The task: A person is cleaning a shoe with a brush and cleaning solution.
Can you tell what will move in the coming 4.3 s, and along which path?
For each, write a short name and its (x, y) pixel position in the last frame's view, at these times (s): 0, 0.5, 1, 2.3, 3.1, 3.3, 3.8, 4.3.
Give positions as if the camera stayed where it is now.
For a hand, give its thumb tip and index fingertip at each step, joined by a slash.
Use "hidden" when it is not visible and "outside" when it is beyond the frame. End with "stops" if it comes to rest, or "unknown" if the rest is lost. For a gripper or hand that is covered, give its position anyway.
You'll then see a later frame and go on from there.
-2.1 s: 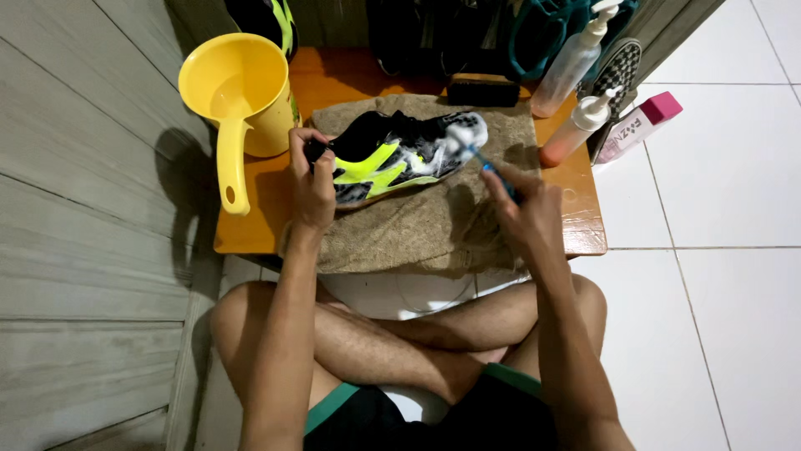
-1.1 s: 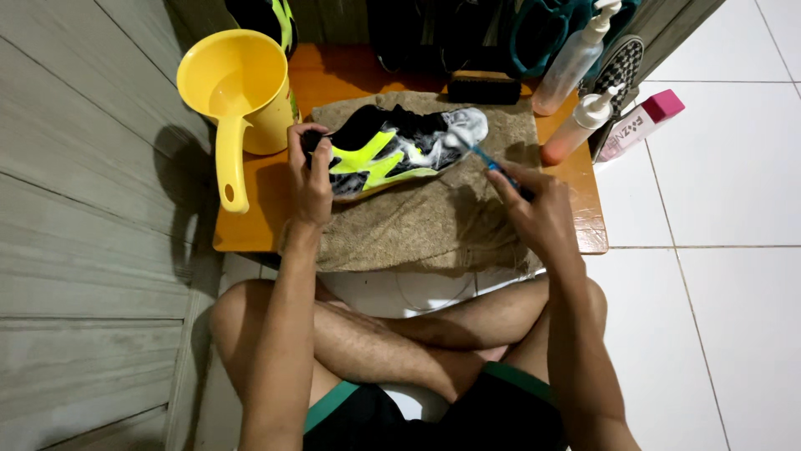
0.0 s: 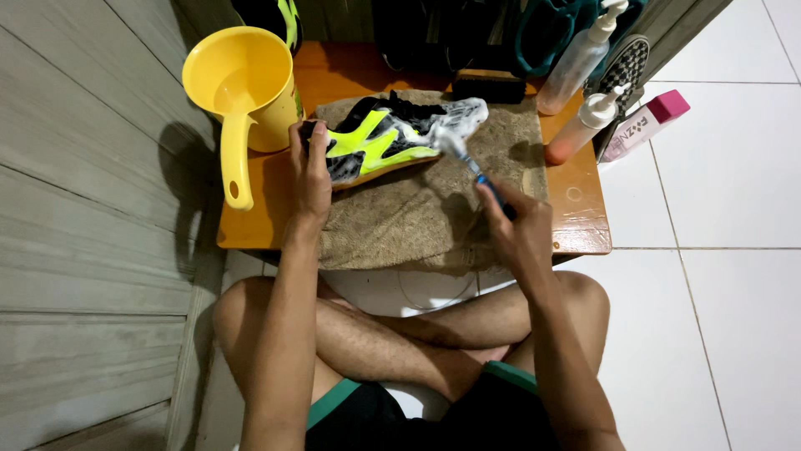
blue toothbrush: (477, 172) (451, 175) (440, 165) (466, 162) (469, 169) (487, 156) (519, 132) (494, 149)
right hand: (471, 191)/(473, 187) (452, 187)/(452, 184) (441, 182)/(439, 175) (469, 176)/(465, 174) (466, 181)/(467, 174) (492, 163)/(496, 161) (515, 142)/(509, 142) (498, 153)/(495, 151)

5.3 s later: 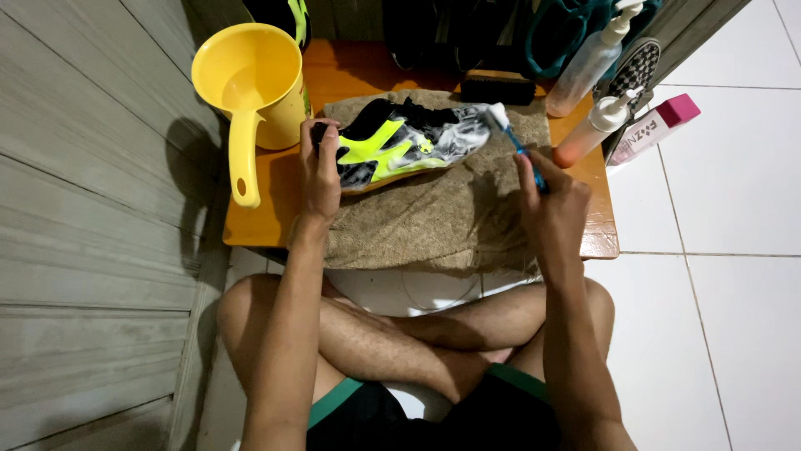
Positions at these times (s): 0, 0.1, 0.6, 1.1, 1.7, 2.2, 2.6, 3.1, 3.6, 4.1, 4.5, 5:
blue toothbrush: (519, 148) (510, 150) (527, 136) (497, 161) (486, 174) (475, 176) (488, 167) (449, 177) (425, 165) (374, 187) (366, 171) (373, 177)
left hand: (334, 131)/(341, 132) (333, 131)/(341, 132) (332, 131)/(341, 133) (331, 126)/(339, 129) (334, 127)/(342, 128) (336, 126)/(344, 129) (342, 128)/(349, 130) (329, 122)/(343, 126) (319, 123)/(336, 125) (321, 127)/(332, 123) (317, 126)/(327, 124) (322, 123)/(333, 127)
right hand: (512, 159)/(512, 154) (518, 150)/(514, 149) (523, 143)/(526, 139) (501, 171)/(504, 165) (486, 184)/(488, 178) (483, 184)/(480, 180) (483, 185)/(482, 181) (446, 194)/(451, 186) (418, 185)/(423, 174) (374, 200)/(378, 186) (371, 182)/(375, 170) (372, 193)/(376, 181)

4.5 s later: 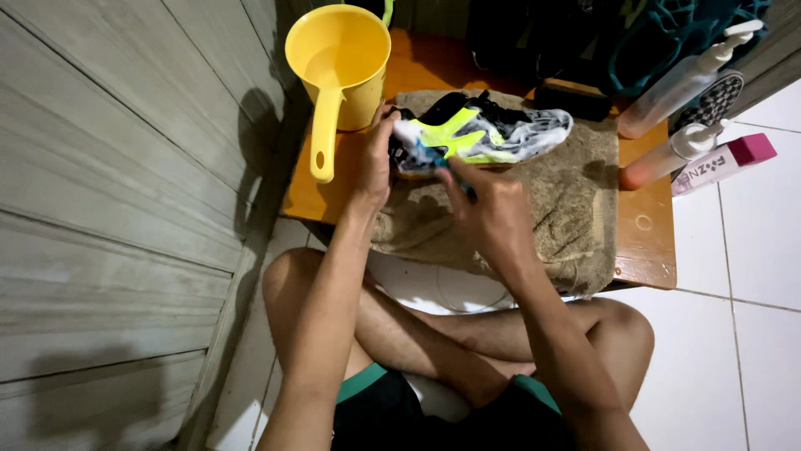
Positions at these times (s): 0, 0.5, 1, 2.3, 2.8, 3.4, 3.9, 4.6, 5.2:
blue toothbrush: (439, 162) (444, 169) (443, 163) (466, 178) (495, 182) (483, 177) (519, 171) (481, 175) (490, 173)
left hand: (393, 112)/(401, 111) (398, 109)/(406, 115) (396, 114)/(405, 115) (394, 112)/(402, 120) (394, 112)/(403, 119) (392, 110)/(401, 119) (396, 112)/(405, 123) (393, 111)/(402, 121) (400, 114)/(412, 123)
right hand: (443, 173)/(447, 163) (441, 184)/(445, 174) (446, 178)/(451, 164) (465, 193)/(469, 181) (493, 195)/(499, 185) (492, 190)/(489, 178) (516, 186)/(523, 174) (488, 187)/(489, 185) (488, 187)/(488, 178)

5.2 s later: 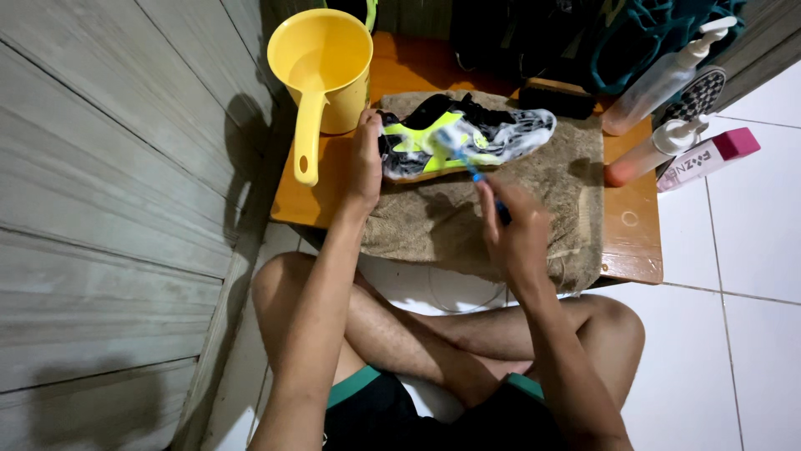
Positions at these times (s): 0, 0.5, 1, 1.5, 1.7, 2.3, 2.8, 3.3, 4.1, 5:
blue toothbrush: (476, 175) (472, 165) (462, 176) (476, 184) (493, 179) (430, 177) (426, 189) (466, 176) (488, 166) (510, 185)
right hand: (474, 189)/(474, 180) (480, 175)/(475, 176) (472, 186)/(471, 181) (484, 199)/(485, 191) (489, 195)/(493, 188) (438, 184)/(440, 178) (432, 200)/(433, 196) (466, 193)/(464, 188) (481, 186)/(481, 179) (511, 196)/(517, 189)

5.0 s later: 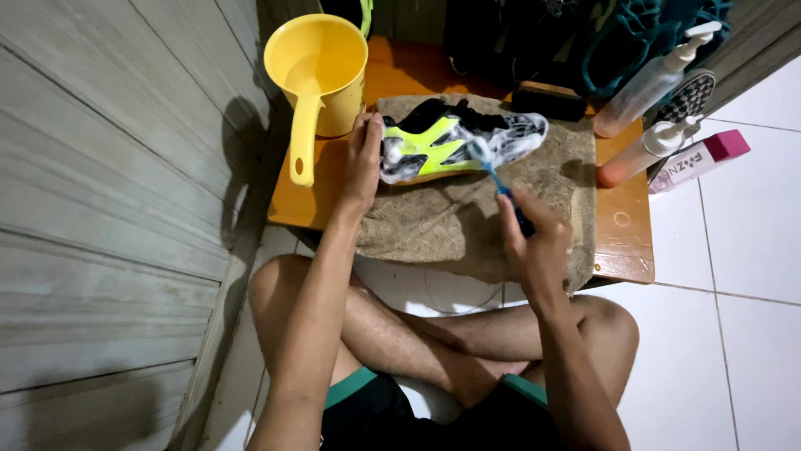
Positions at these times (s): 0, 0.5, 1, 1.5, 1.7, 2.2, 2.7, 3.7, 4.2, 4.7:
black and neon yellow shoe: (457, 140) (457, 151) (456, 155) (458, 159) (456, 159) stops
blue toothbrush: (501, 187) (533, 186) (528, 194) (525, 195) (536, 196) (551, 194) (568, 192) (544, 175) (546, 164) (543, 179)
left hand: (387, 120)/(398, 129) (386, 126)/(397, 131) (405, 138)/(397, 125) (412, 146)/(411, 133) (404, 142)/(407, 132) (396, 142)/(402, 131) stops
right hand: (502, 198)/(508, 191) (534, 192)/(535, 196) (522, 206)/(530, 206) (516, 205)/(516, 206) (524, 207)/(530, 204) (542, 204)/(549, 199) (556, 201)/(563, 197) (542, 177)/(542, 176) (543, 167)/(545, 169) (547, 183)/(547, 184)

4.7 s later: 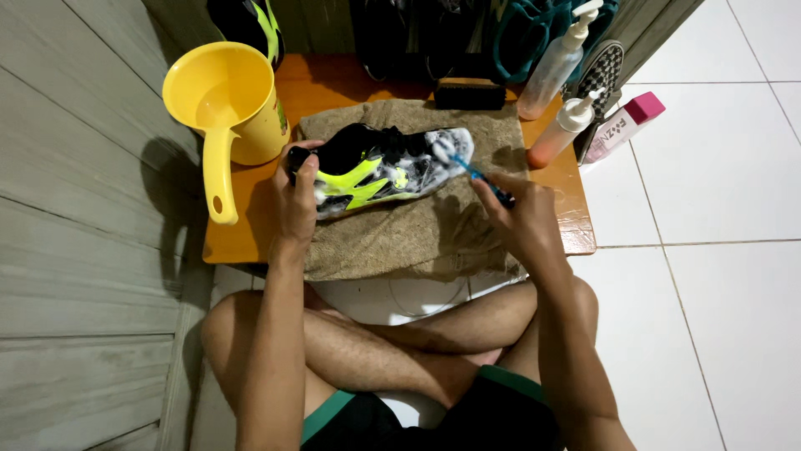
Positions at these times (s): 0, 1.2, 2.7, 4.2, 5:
blue toothbrush: (473, 173) (482, 181) (486, 177) (478, 175) (485, 154)

